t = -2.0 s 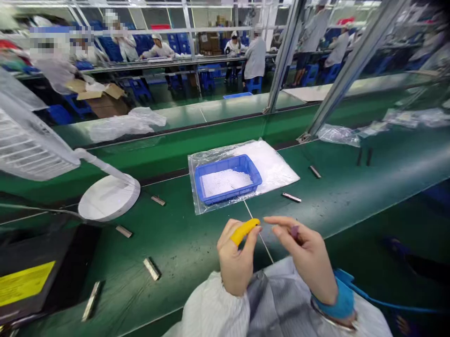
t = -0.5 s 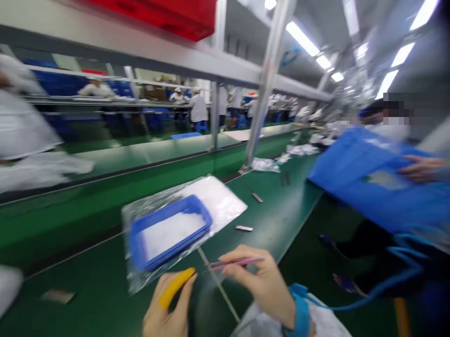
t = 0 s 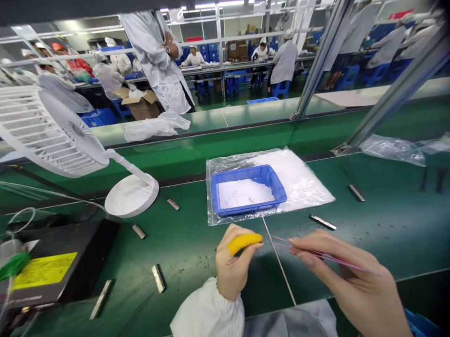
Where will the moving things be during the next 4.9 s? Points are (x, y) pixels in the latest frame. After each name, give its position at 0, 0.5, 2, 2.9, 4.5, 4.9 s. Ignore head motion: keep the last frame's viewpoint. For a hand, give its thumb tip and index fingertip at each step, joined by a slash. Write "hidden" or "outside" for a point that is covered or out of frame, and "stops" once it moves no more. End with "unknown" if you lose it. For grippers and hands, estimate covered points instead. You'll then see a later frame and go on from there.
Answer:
pink tweezers: (325, 256) (316, 251) (309, 241) (311, 237) hidden (365, 205)
right hand: (299, 258)/(293, 248) (295, 257)/(283, 245) (292, 245)/(278, 237) (294, 241)/(283, 232) unknown

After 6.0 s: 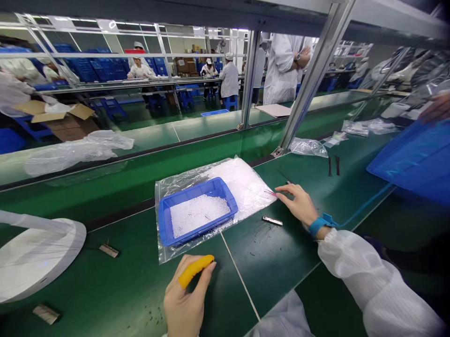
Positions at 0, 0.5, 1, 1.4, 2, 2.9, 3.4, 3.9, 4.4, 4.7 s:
pink tweezers: (276, 195) (273, 199) (270, 205) (266, 213) (266, 213) (266, 213) (284, 200) (286, 193) (262, 192) (260, 175)
tiny black component: (214, 260) (213, 260) (215, 264) (215, 267) (216, 271) (214, 270) (201, 265) hidden hidden hidden
thin red and black wires: hidden hidden (265, 205) (233, 255) (228, 261) hidden hidden hidden (141, 216) (136, 216)
left hand: (212, 268)/(208, 260) (210, 267)/(208, 263) (214, 268)/(214, 271) (213, 271)/(213, 273) (214, 275)/(216, 274) (213, 274)/(215, 272) (199, 270)/(198, 270) (165, 257)/(165, 255) (156, 258)/(159, 257) (157, 257)/(159, 258)
right hand: (276, 194)/(278, 191) (254, 193)/(261, 193) (257, 210)/(260, 212) (216, 258)/(225, 258) (212, 262)/(221, 260) (212, 262)/(215, 243) (289, 201)/(293, 198) (289, 195)/(290, 194) (255, 196)/(261, 193) (246, 183)/(251, 184)

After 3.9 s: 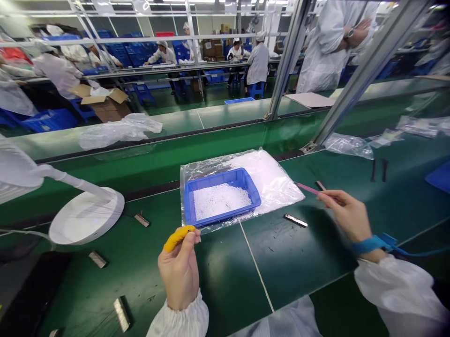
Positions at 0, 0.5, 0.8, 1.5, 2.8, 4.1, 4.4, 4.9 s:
pink tweezers: (314, 192) (287, 188) (290, 169) (248, 185) (251, 180) (247, 220) (248, 219) (252, 199)
tiny black component: hidden hidden hidden (189, 232) (192, 232) (210, 233) stops
thin red and black wires: hidden (172, 194) (167, 193) (163, 188) (163, 190) hidden hidden hidden
left hand: (192, 234)/(190, 232) (184, 233)/(185, 233) (185, 233)/(186, 234) (186, 234)/(187, 235) (190, 233)/(190, 235) (209, 239)/(209, 237) stops
right hand: (319, 194)/(319, 194) (281, 190)/(285, 188) (274, 176)/(277, 177) (240, 190)/(242, 193) (243, 187)/(247, 190) (229, 233)/(216, 225) (229, 231)/(215, 223) (235, 214)/(228, 209)

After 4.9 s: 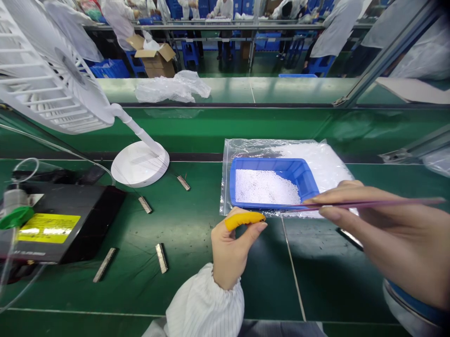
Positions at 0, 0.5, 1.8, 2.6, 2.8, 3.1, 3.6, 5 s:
pink tweezers: (362, 204) (364, 298) hidden (301, 247) stops
tiny black component: (264, 220) (262, 218) (262, 218) (263, 221) (264, 221) (264, 221) (258, 257) (252, 242)
left hand: (264, 225)/(262, 222) (262, 222)/(260, 219) (262, 221)/(259, 217) (262, 223)/(261, 220) (262, 223)/(261, 223) (263, 224)/(263, 222) (256, 260)/(258, 261) (249, 246)/(250, 244)
right hand: (320, 213)/(314, 205) (345, 299)/(330, 276) (266, 205)/(252, 213) (259, 207)/(253, 218) (257, 203)/(243, 209) (257, 200)/(244, 205) (259, 212)/(256, 212) (296, 259)/(289, 252)

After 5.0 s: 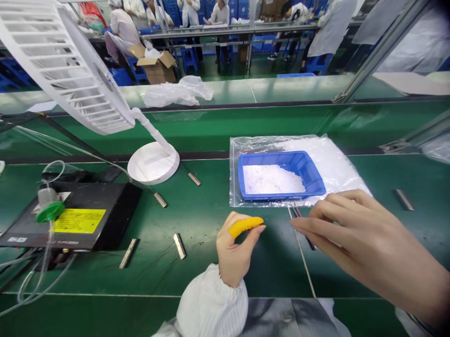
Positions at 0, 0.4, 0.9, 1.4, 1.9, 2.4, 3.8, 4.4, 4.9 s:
tiny black component: (263, 224) (268, 227) (270, 228) (274, 231) (274, 227) (278, 230) (258, 212) (256, 208) (258, 208)
left hand: (261, 227)/(261, 226) (264, 230)/(264, 227) (265, 231)/(265, 227) (270, 233)/(270, 230) (272, 232)/(272, 231) (272, 230)/(276, 226) (252, 215)/(258, 207) stops
right hand: (304, 232)/(298, 227) (302, 231)/(297, 230) (298, 232)/(297, 232) (293, 223)/(297, 228) (292, 212)/(284, 204) (285, 208)/(283, 205) (332, 239)/(324, 228) (310, 225)/(296, 219) (311, 233)/(297, 230)

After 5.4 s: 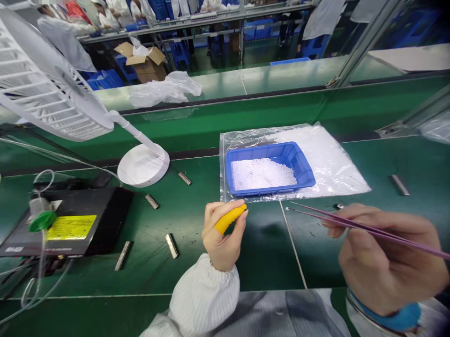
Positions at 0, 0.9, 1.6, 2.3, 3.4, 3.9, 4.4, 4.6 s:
pink tweezers: (369, 229) (295, 242) (293, 211) (287, 206) (285, 208) (300, 208) (306, 209) (305, 209)
left hand: (243, 214)/(245, 206) (242, 216)/(242, 207) (243, 216)/(243, 208) (242, 216)/(242, 208) (237, 214)/(235, 207) (243, 218)/(244, 209) stops
right hand: (343, 229)/(342, 210) (280, 243)/(280, 237) (284, 212)/(286, 210) (281, 207)/(282, 207) (284, 209)/(282, 208) (290, 221)/(289, 207) (287, 222)/(292, 212) (289, 222)/(288, 212)

